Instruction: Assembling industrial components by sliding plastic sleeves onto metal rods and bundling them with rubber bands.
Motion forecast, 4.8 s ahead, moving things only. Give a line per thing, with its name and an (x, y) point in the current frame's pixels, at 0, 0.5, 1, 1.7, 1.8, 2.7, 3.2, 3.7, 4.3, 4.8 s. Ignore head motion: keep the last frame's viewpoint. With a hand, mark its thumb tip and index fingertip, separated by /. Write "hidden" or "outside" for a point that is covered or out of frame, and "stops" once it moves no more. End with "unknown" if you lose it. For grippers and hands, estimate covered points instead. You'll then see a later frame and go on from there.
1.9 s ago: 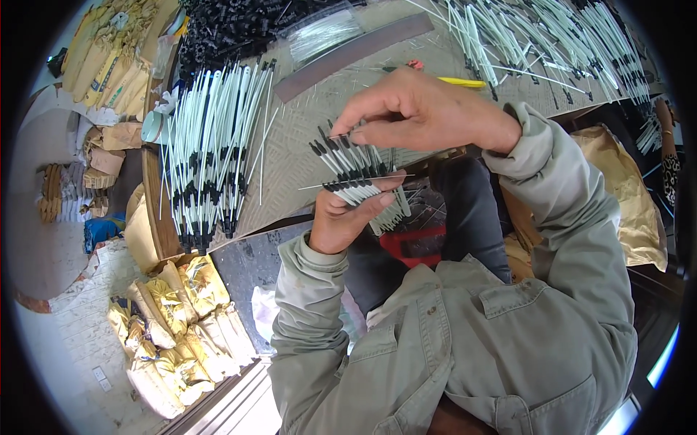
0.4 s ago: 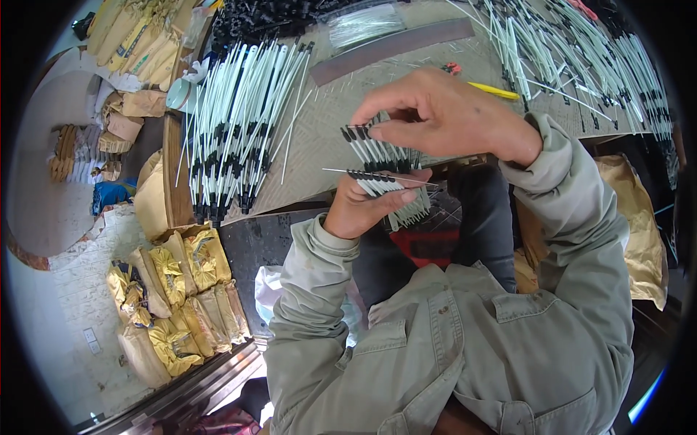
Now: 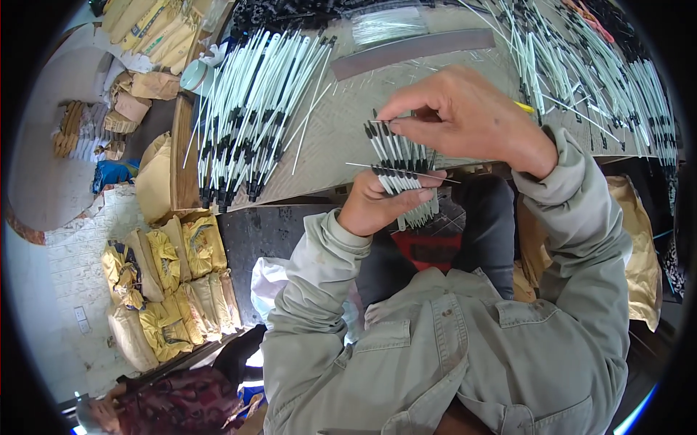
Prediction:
bundle of white rods with black tips: (401, 174) (402, 172) (410, 173) (422, 175) (432, 170) (406, 193) (411, 181) (408, 185) (419, 187) (420, 180)
left hand: (426, 198)/(435, 181) (420, 201)/(430, 185) (418, 204)/(430, 188) (445, 209)/(453, 195) (451, 210)/(459, 194) (423, 227)/(438, 206) (414, 248)/(425, 196) (394, 229)/(419, 159) (395, 216)/(431, 159) (399, 214)/(432, 150)
right hand: (406, 127)/(395, 113) (393, 134)/(374, 126) (396, 142)/(372, 132) (448, 137)/(441, 127) (484, 128)/(472, 117) (416, 176)/(387, 147) (418, 152)/(395, 111) (420, 139)/(397, 105) (393, 29)/(393, 27) (400, 29)/(401, 23)

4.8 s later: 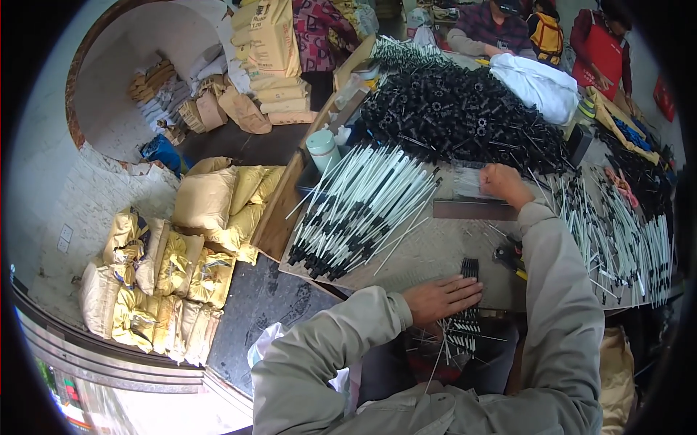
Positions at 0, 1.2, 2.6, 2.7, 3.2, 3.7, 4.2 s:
left hand: (435, 334)/(481, 293) (452, 309)/(481, 293) (436, 330)/(480, 296) (438, 334)/(480, 295) (456, 336)/(482, 300) (468, 329)/(477, 294) (462, 326)/(477, 297)
right hand: (485, 185)/(488, 180) (507, 264)/(504, 261) (487, 266)/(483, 255) (494, 266)/(490, 258) (459, 353)/(458, 340) (519, 338)/(521, 337) (446, 356)/(428, 356)

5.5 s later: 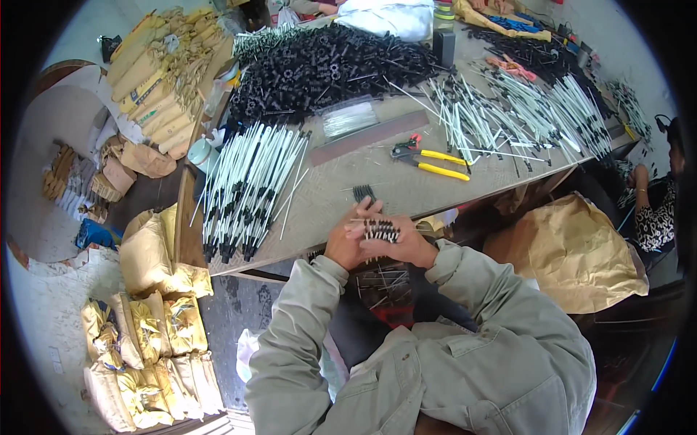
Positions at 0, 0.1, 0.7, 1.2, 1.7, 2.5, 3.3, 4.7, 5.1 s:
bundle of white rods with black tips: (377, 226) (398, 227) (448, 270) (453, 264) (452, 264) (447, 284) (435, 279) (444, 276) (449, 279)
thin metal wire: (359, 188) (369, 192) (419, 215) (454, 232) (452, 234) (448, 256) (430, 255) (439, 255) (445, 260)
left hand: (384, 246)/(388, 219) (397, 248)/(401, 222) (402, 256)/(404, 247) (315, 110)/(304, 109) (313, 104)/(304, 101) (388, 245)/(400, 238) (387, 245)/(398, 237) (417, 271)/(410, 241) (427, 276)/(411, 248)
right hand: (370, 253)/(359, 234) (385, 246)/(374, 230) (439, 255)/(431, 249) (444, 253)/(434, 250) (441, 255)/(432, 250) (435, 285)/(425, 278) (424, 284)/(415, 270) (433, 283)/(425, 265) (439, 285)/(431, 274)

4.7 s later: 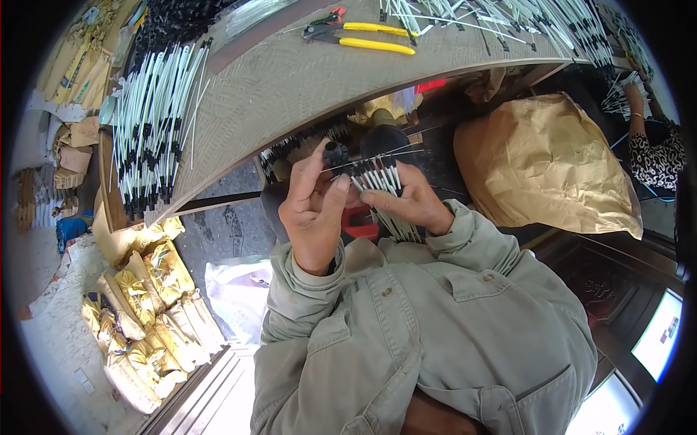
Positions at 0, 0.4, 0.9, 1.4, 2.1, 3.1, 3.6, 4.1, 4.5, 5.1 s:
bundle of white rods with black tips: (381, 188) (389, 193) (390, 197) (392, 206) (378, 211) (376, 218) (378, 226) (389, 236) (393, 210) (357, 195)
black plastic hub: (337, 156) (340, 164) (341, 169) (339, 182) (328, 202) (328, 219) (342, 232) (357, 267) (352, 203) (312, 190)
thin metal wire: (372, 159) (380, 166) (379, 168) (372, 175) (360, 197) (352, 207) (364, 223) (379, 248) (373, 218) (328, 192)
left hand: (343, 185)/(326, 146) (356, 191)/(328, 155) (350, 187)/(338, 159) (340, 196)/(336, 167) (327, 217)/(333, 184) (324, 235)/(329, 202) (337, 247)/(349, 213) (338, 276)/(357, 236) (357, 220)/(348, 177) (320, 201)/(311, 174)
right hand: (368, 198)/(355, 174) (373, 202)/(362, 186) (374, 205)/(360, 179) (367, 205)/(364, 178) (362, 215)/(369, 201) (361, 229)/(367, 219) (372, 245)/(364, 227) (386, 275)/(378, 251) (365, 228)/(384, 206) (348, 202)/(360, 189)

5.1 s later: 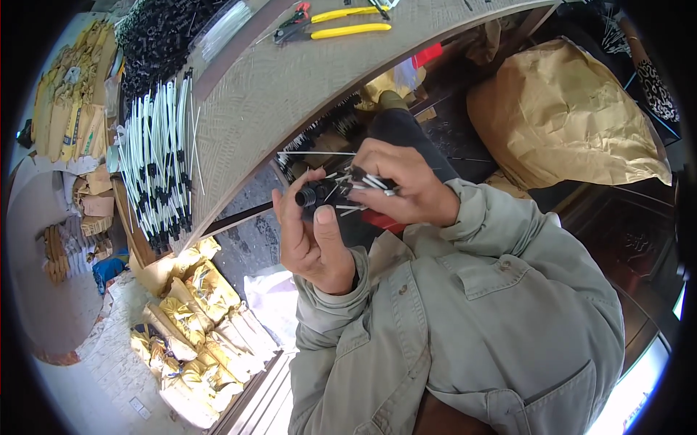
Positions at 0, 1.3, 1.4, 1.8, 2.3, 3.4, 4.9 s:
bundle of white rods with black tips: (362, 191) (359, 201) (357, 205) (356, 205) (362, 207) (367, 213) (363, 229)
black plastic hub: (314, 196) (304, 207) (298, 206) (299, 208) (309, 210) (322, 228) (319, 266)
thin metal wire: (331, 194) (320, 200) (312, 198) (320, 184) (323, 185) (327, 211) (327, 253)
left hand: (323, 206)/(310, 179) (321, 210)/(306, 182) (304, 214)/(297, 185) (303, 219)/(299, 188) (319, 211)/(306, 186) (334, 231)/(318, 199) (343, 236)/(320, 242)
right hand: (356, 199)/(365, 184) (366, 241)/(346, 186) (363, 231)/(351, 185) (358, 196)/(341, 187) (375, 201)/(342, 181) (362, 211)/(365, 202) (354, 221)/(336, 214)

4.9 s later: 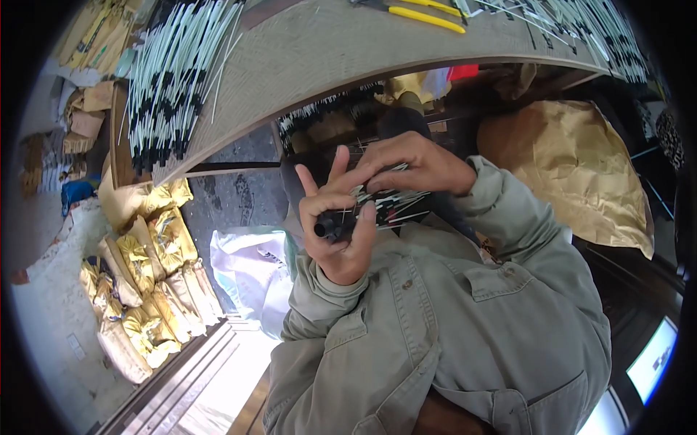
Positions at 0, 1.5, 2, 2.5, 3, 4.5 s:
bundle of white rods with black tips: (387, 201) (330, 222) (283, 226) (280, 226) (295, 225) (331, 233)
black plastic hub: (331, 226) (296, 218) (280, 221) (277, 222) (293, 223) (334, 237)
yellow-handled pliers: (407, 9) (391, 6) (343, 169) (348, 191) (356, 164) (422, 232)
thin metal wire: (344, 214) hidden (291, 206) (292, 207) (309, 210) (356, 238)
left hand: (365, 202)/(343, 200) (320, 197)/(307, 198) (300, 206)/(278, 201) (297, 205)/(276, 201) (312, 211)/(289, 202) (370, 277)/(370, 207)
right hand: (376, 192)/(359, 180) (391, 23)/(406, 14) (363, 147)/(328, 128) (365, 179)/(350, 166) (346, 134)/(328, 137) (458, 261)/(419, 233)

